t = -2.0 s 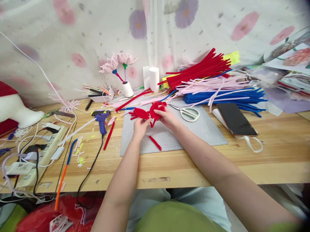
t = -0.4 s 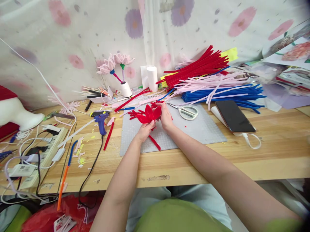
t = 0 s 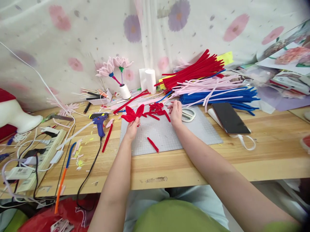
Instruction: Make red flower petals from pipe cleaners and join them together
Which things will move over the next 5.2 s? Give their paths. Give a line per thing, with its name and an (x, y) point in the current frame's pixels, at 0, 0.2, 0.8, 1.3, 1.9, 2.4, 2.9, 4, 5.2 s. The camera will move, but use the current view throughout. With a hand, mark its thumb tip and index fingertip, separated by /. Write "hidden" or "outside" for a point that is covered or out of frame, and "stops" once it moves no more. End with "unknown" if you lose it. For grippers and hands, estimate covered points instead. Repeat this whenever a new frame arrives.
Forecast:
red pipe cleaner petal cluster: (138, 110) (135, 107) (142, 102) stops
short red pipe cleaner: (153, 144) (153, 144) (153, 144) (153, 144) (153, 144) (153, 144) (153, 144) (144, 133) (154, 134)
red pipe cleaner lengths: (107, 138) (107, 138) (107, 138) (107, 138) (107, 138) (107, 138) (107, 138) hidden (148, 125)

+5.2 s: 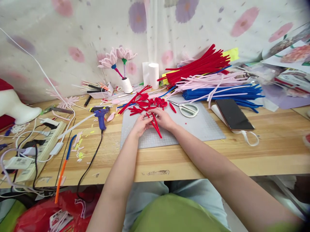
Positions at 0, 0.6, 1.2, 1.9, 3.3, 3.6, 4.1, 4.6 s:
short red pipe cleaner: (156, 128) (142, 128) (145, 127) (145, 127) (145, 127) (144, 126) (149, 121) (150, 121)
red pipe cleaner lengths: (151, 118) (138, 113) (139, 113) (149, 101) (142, 103) (129, 102) (122, 108) (127, 115)
left hand: (154, 117)/(151, 115) (133, 108)/(132, 107) (146, 113)/(143, 111) (152, 116)/(150, 116) (144, 112)/(143, 114) (135, 109)/(135, 113) (134, 110)/(134, 114) (146, 113)/(143, 114)
right hand: (153, 117)/(148, 111) (147, 124)/(149, 125) (148, 115)/(152, 116) (150, 113)/(151, 115) (147, 115)/(149, 116) (144, 126)/(143, 122) (149, 118)/(147, 114) (150, 118)/(152, 119)

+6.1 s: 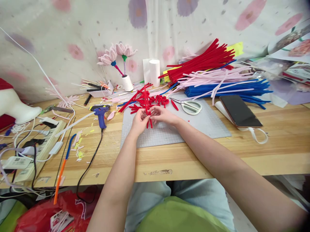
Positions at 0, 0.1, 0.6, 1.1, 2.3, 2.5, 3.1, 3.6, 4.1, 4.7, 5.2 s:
short red pipe cleaner: (149, 114) (148, 113) (158, 105) (153, 110) (157, 104) (161, 99) (158, 103) (158, 108) (151, 110) (155, 113) (157, 101)
red pipe cleaner lengths: (146, 106) (143, 102) (143, 101) (150, 104) (158, 101) (162, 97) (159, 98) (163, 98) (148, 102) (159, 101) (167, 98)
left hand: (151, 116)/(148, 112) (151, 115)/(147, 112) (150, 113)/(147, 114) (152, 115)/(151, 114) (152, 113)/(149, 116) (149, 114)/(146, 116) (153, 117)/(152, 116) (152, 119)/(155, 117) (153, 113)/(153, 115) (156, 115)/(156, 116) (154, 115)/(153, 116)
right hand: (150, 119)/(149, 113) (150, 120)/(149, 113) (160, 105)/(161, 104) (152, 114)/(152, 113) (153, 106)/(156, 109) (155, 105)/(158, 107) (154, 106)/(157, 109) (158, 103)/(162, 106) (155, 105)/(160, 95) (152, 110)/(153, 111) (154, 107)/(156, 109)

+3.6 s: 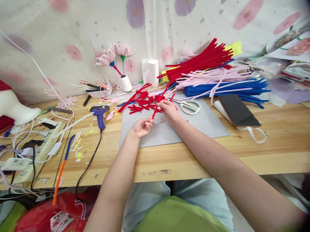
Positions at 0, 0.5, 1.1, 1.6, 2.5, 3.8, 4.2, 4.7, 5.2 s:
short red pipe cleaner: (156, 108) (150, 110) (154, 113) (155, 101) (151, 108) (156, 98) (153, 107) (151, 109) (136, 108)
red pipe cleaner lengths: (161, 98) (146, 102) (158, 101) (166, 98) (159, 98) (162, 97) (158, 101) (157, 103) (135, 100)
left hand: (151, 119)/(153, 118) (151, 113)/(152, 115) (155, 115)/(155, 116) (152, 115)/(152, 116) (153, 115)/(154, 115) (152, 115)/(153, 115) (153, 114)/(157, 115) (151, 115)/(154, 114) (136, 110)/(138, 111)
right hand: (157, 103)/(161, 106) (154, 105)/(159, 95) (150, 110)/(151, 111) (152, 107)/(155, 109) (154, 109)/(153, 108) (150, 106)/(156, 108) (150, 109)/(154, 110) (150, 108)/(153, 109) (160, 100)/(160, 102)

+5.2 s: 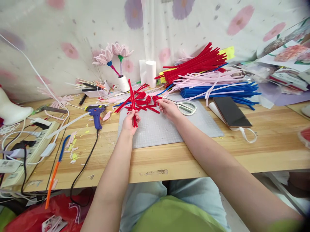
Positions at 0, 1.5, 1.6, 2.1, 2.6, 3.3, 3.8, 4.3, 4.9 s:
short red pipe cleaner: (134, 108) (137, 100) (141, 100) (141, 100) (145, 101) (148, 103) (152, 105) stops
red pipe cleaner lengths: (132, 101) (136, 97) (141, 96) (140, 96) (146, 98) (158, 106) (157, 103) (159, 105) (158, 106)
short red pipe cleaner: (154, 110) (146, 113) (146, 113) (148, 117) (148, 117) hidden hidden hidden hidden
left hand: (134, 111)/(136, 111) (141, 111)/(142, 111) (142, 111)/(142, 111) (143, 111)/(143, 111) (146, 113)/(147, 112) stops
right hand: (157, 101)/(158, 103) (148, 115)/(148, 114) (148, 114)/(149, 113) (148, 117)/(147, 114) (149, 113)/(147, 111) (158, 100)/(160, 101) (161, 102)/(165, 102) (160, 104)/(162, 105) (160, 107)/(161, 104)

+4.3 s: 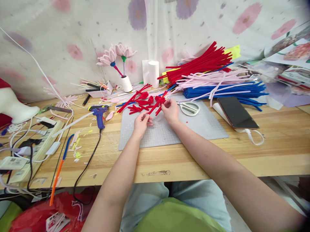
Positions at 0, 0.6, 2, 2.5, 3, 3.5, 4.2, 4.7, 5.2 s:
short red pipe cleaner: (155, 106) (154, 106) (147, 114) (144, 115) (144, 114) (145, 114) (149, 110) (156, 109) (153, 109)
red pipe cleaner lengths: (161, 105) (160, 107) (145, 111) (142, 113) (141, 112) (143, 112) (148, 106) (158, 105) (153, 104)
left hand: (150, 114)/(150, 112) (149, 113)/(148, 112) (154, 115)/(153, 115) (150, 120)/(149, 115) (150, 120)/(147, 111) (148, 117)/(147, 111) (150, 115)/(151, 117) (151, 116)/(152, 115) (154, 115)/(154, 115)
right hand: (163, 104)/(165, 105) (162, 107)/(164, 104) (151, 115)/(149, 114) (149, 117)/(149, 111) (150, 118)/(151, 116) (150, 120)/(150, 119) (149, 118)/(148, 115) (151, 108)/(156, 114) (149, 110)/(150, 111)

